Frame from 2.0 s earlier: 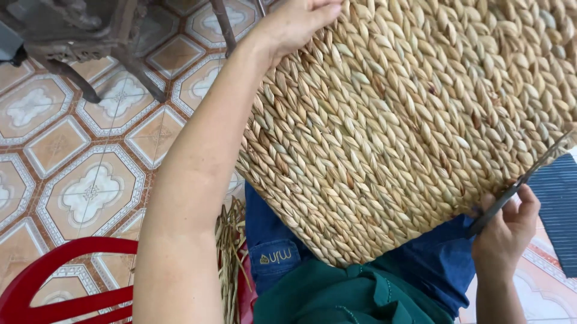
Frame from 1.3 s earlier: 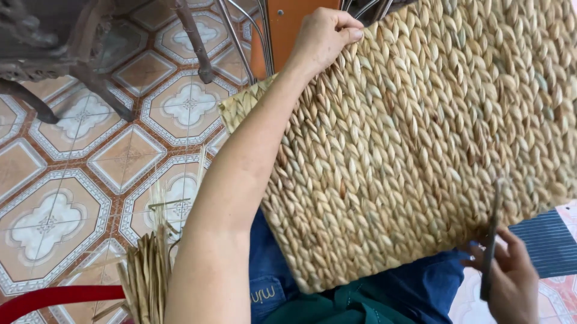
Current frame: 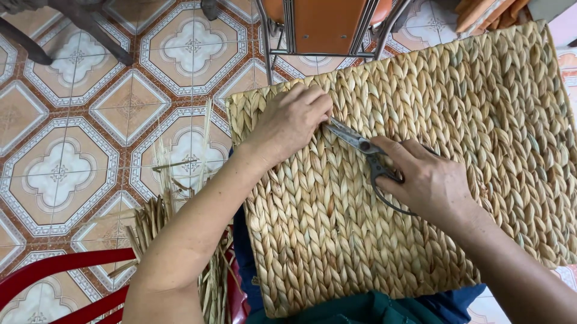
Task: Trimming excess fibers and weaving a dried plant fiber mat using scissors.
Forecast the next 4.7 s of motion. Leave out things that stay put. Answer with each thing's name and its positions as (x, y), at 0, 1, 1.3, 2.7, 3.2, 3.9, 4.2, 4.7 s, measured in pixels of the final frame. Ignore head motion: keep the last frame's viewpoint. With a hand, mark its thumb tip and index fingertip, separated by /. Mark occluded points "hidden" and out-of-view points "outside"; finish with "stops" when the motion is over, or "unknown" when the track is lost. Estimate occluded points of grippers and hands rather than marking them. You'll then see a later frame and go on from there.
woven plant fiber mat: (401, 171) (394, 178) (376, 176) (353, 170) (344, 163) (342, 160) (326, 156) (329, 156)
black-handled metal scissors: (371, 151) (368, 176) (365, 177) (483, 152) outside (537, 184) (529, 181) (543, 198)
left hand: (328, 115)/(323, 113) (310, 140)/(312, 133) (305, 121)/(308, 115) (226, 78)/(232, 86) (163, 67)/(210, 54) (176, 76)/(170, 59) (378, 190)/(390, 176) (402, 214)/(401, 206)
right hand: (379, 179)/(380, 141) (376, 204)/(370, 165) (377, 203)/(371, 168) (470, 176)/(495, 150) outside/(576, 194) (525, 186)/(521, 179) (515, 187)/(520, 173) (519, 214)/(546, 196)

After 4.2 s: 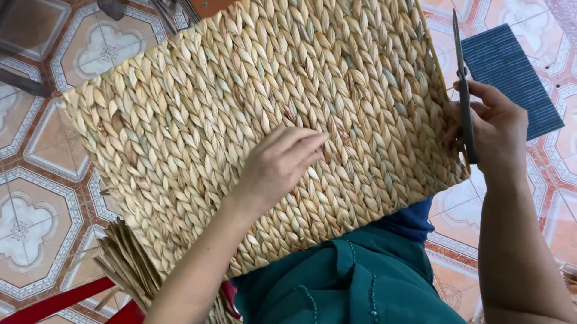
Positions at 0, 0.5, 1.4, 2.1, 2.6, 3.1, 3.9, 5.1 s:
woven plant fiber mat: (270, 131) (269, 129) (261, 150) (264, 159) (278, 144) (291, 128) (339, 18) (278, 139)
black-handled metal scissors: (464, 95) (481, 108) (390, 190) (365, 235) (357, 235) (369, 226) (397, 191) (438, 45)
left hand: (315, 150)/(320, 133) (349, 167)/(346, 160) (300, 146)/(298, 132) (291, 244)/(293, 239) (299, 237)/(296, 233) (218, 71)/(198, 42) (118, 115)/(73, 49) (279, 247)/(275, 241)
right hand: (452, 105)/(456, 89) (463, 132)/(484, 105) (403, 215)/(396, 178) (393, 256)/(357, 220) (384, 256)/(345, 220) (391, 241)/(359, 207) (401, 214)/(395, 179) (422, 62)/(439, 41)

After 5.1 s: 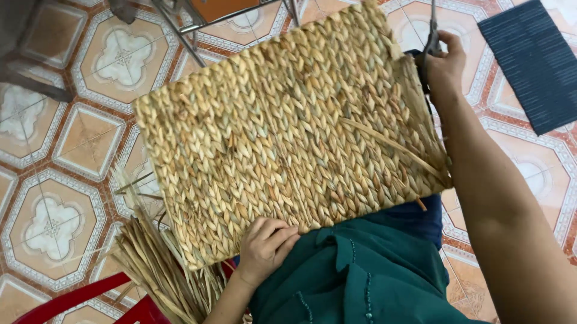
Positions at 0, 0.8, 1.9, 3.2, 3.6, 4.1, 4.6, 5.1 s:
woven plant fiber mat: (288, 140) (272, 149) (277, 145) (284, 143) (284, 143) (272, 142) (263, 142) (260, 141)
black-handled metal scissors: (432, 40) (470, 192) (458, 198) (456, 186) (466, 185) (447, 144) (426, 138) (432, 145)
bunch of dried fiber offcuts: (410, 126) (410, 126) (404, 100) (339, 88) (540, 260) hidden hidden hidden
left hand: (298, 237)/(294, 231) (394, 153)/(398, 134) (419, 118)/(395, 109) (371, 106)/(382, 106) (431, 152)/(435, 128) (403, 107)/(399, 107) (397, 92)/(396, 93) (369, 113)/(368, 108)
right hand: (418, 57)/(433, 37) (458, 218)/(478, 180) (447, 222)/(464, 186) (450, 208)/(457, 175) (458, 207)/(467, 173) (449, 168)/(450, 135) (432, 164)/(429, 132) (442, 166)/(433, 136)

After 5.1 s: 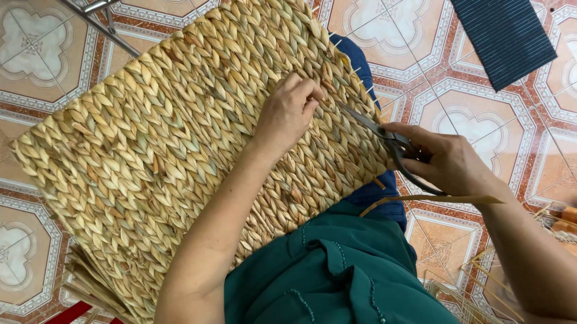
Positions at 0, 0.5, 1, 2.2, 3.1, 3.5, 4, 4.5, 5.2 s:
woven plant fiber mat: (198, 148) (197, 150) (194, 149) (212, 153) (224, 150) (227, 152) (228, 152) (221, 169) (220, 165)
black-handled metal scissors: (389, 138) (386, 140) (386, 142) (398, 142) (390, 117) (415, 138) (425, 177) (420, 209) (413, 209)
left hand: (320, 103)/(319, 98) (324, 109)/(322, 102) (322, 101)/(319, 96) (345, 97)/(324, 84) (325, 54)/(319, 60) (333, 103)/(334, 103) (382, 193)/(386, 190) (382, 186)/(378, 182) (389, 184)/(388, 179)
right hand: (400, 160)/(389, 127) (389, 153)/(375, 124) (394, 162)/(380, 129) (403, 170)/(402, 132) (396, 146)/(393, 109) (414, 163)/(421, 125) (424, 201)/(435, 166) (424, 229)/(427, 199) (414, 228)/(415, 195)

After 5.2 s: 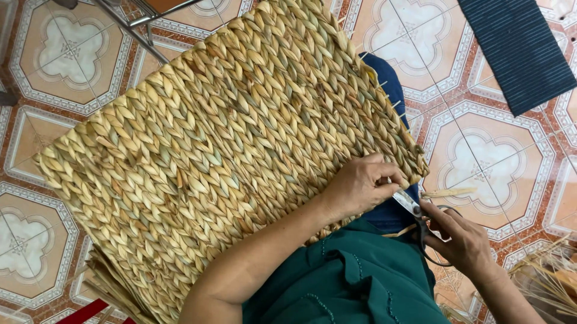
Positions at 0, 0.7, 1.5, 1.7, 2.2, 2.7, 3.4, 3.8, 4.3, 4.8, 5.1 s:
woven plant fiber mat: (230, 157) (232, 157) (230, 143) (226, 138) (222, 148) (213, 144) (213, 142) (219, 143) (219, 140) (226, 138) (226, 141)
black-handled metal scissors: (420, 214) (435, 205) (383, 89) (383, 87) (381, 123) (370, 125) (385, 134) (379, 142) (385, 146) (422, 144) (420, 144)
left hand: (398, 186)/(397, 181) (341, 133)/(341, 131) (354, 46)/(346, 46) (357, 41)/(351, 41) (315, 72)/(313, 70) (310, 77)/(306, 78) (322, 109)/(322, 93) (330, 107)/(323, 106) (316, 78)/(309, 81) outside (349, 97)/(349, 93)
right hand: (421, 234)/(423, 201) (431, 227)/(441, 191) (384, 122)/(391, 80) (384, 121)/(391, 79) (394, 148)/(388, 110) (380, 147)/(370, 110) (382, 156)/(382, 119) (391, 170)/(381, 129) (396, 172)/(391, 130) (411, 160)/(422, 128) (409, 159)/(422, 126)

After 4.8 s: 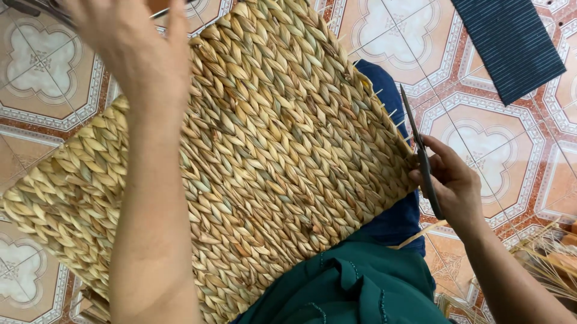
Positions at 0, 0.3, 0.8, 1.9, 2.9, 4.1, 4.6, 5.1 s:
woven plant fiber mat: (216, 167) (217, 169) (219, 169) (214, 167) (220, 184) (222, 182) (219, 181) (214, 175)
black-handled metal scissors: (422, 157) (420, 158) (420, 158) (399, 153) (327, 125) (287, 94) (271, 88) (307, 93)
left hand: outside (344, 113)/(343, 109) (349, 111)/(342, 110) (355, 111)/(356, 104) (244, 112)/(242, 96) (209, 64)/(204, 47) (219, 56)/(215, 60) (214, 95)/(207, 77)
right hand: (412, 174)/(422, 140) (409, 174)/(421, 139) (408, 174)/(421, 140) (407, 183)/(403, 146) (347, 150)/(332, 111) (307, 120)/(292, 82) (290, 117)/(273, 75) (325, 115)/(310, 81)

